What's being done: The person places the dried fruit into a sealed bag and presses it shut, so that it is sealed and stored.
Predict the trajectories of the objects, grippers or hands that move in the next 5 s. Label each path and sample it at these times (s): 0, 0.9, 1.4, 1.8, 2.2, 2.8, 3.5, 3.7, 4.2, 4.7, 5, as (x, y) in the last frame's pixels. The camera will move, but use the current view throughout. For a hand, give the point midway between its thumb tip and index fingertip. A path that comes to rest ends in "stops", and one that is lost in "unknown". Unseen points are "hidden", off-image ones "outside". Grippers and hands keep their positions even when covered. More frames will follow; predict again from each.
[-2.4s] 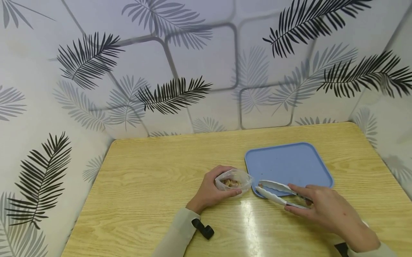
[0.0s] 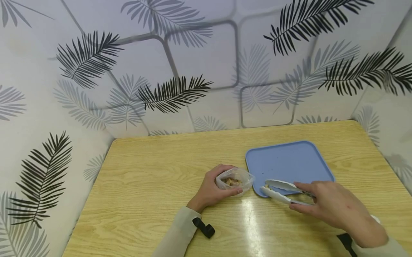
white-tipped metal tongs: (296, 195) (294, 189) (290, 182) (282, 181) (272, 183) (258, 186) (268, 182) (275, 182) (298, 181) (324, 176) (337, 173)
small piece of dried fruit: (268, 186) (265, 178) (261, 170) (254, 169) (244, 172) (234, 177) hidden hidden hidden hidden hidden
right hand: (285, 190) (284, 183) (281, 178) (274, 176) (263, 178) (253, 181) (263, 177) (269, 175) (290, 173) (313, 167) (328, 164)

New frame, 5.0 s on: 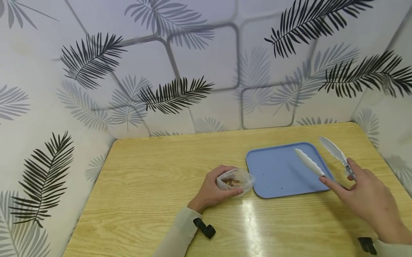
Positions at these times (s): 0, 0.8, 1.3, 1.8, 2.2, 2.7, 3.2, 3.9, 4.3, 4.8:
clear zip bag with dried fruit: (235, 182) (235, 182) (235, 181) (234, 181) (233, 180) (238, 176) (240, 164) (242, 160) (242, 164) (243, 167)
white-tipped metal tongs: (337, 173) (358, 174) (359, 176) (362, 177) (367, 185) stops
left hand: (238, 176) (238, 175) (238, 175) (237, 175) (236, 172) (240, 168) (243, 159) (244, 154) (244, 158) (245, 162)
right hand: (328, 165) (349, 170) (352, 171) (353, 175) (349, 165) (297, 166) (275, 166) (261, 150) (258, 157) (261, 153)

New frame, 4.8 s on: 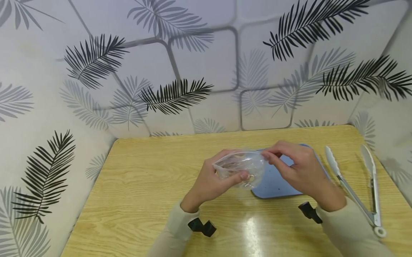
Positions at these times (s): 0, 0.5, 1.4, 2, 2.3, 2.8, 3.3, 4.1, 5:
clear zip bag with dried fruit: (241, 167) (250, 160) (250, 162) (249, 169) (252, 165) (254, 170) (254, 172) (247, 170) (244, 170)
left hand: (243, 162) (235, 170) (231, 182) (234, 191) (235, 179) (230, 159) (229, 159) (223, 151) (217, 147)
right hand: (259, 154) (266, 142) (267, 136) (265, 141) (268, 143) (270, 148) (272, 148) (262, 176) (262, 187)

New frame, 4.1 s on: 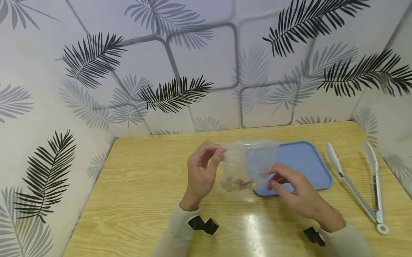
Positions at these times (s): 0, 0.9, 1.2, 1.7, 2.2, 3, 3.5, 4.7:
clear zip bag with dried fruit: (247, 168) (245, 168) (246, 169) (246, 171) (244, 173) (245, 179) (246, 183) (249, 189)
left hand: (223, 149) (217, 145) (218, 145) (221, 149) (221, 153) (228, 161) (230, 165) (239, 174)
right hand: (262, 174) (262, 185) (261, 187) (259, 163) (261, 158) (257, 163) (257, 166) (251, 174)

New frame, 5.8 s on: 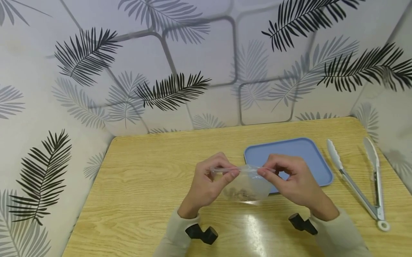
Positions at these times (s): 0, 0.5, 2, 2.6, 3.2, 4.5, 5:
left hand: (236, 169) (238, 168) (239, 173) (233, 173) (227, 172) (239, 174) (235, 173)
right hand: (257, 171) (252, 171) (252, 175) (256, 172) (258, 170) (248, 174) (256, 171)

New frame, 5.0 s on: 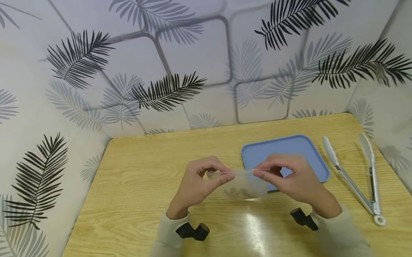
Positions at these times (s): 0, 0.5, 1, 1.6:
clear zip bag with dried fruit: (243, 185) (244, 183) (227, 195) (225, 180)
left hand: (231, 173) (220, 171) (207, 171) (207, 152)
right hand: (252, 171) (263, 172) (245, 172) (235, 151)

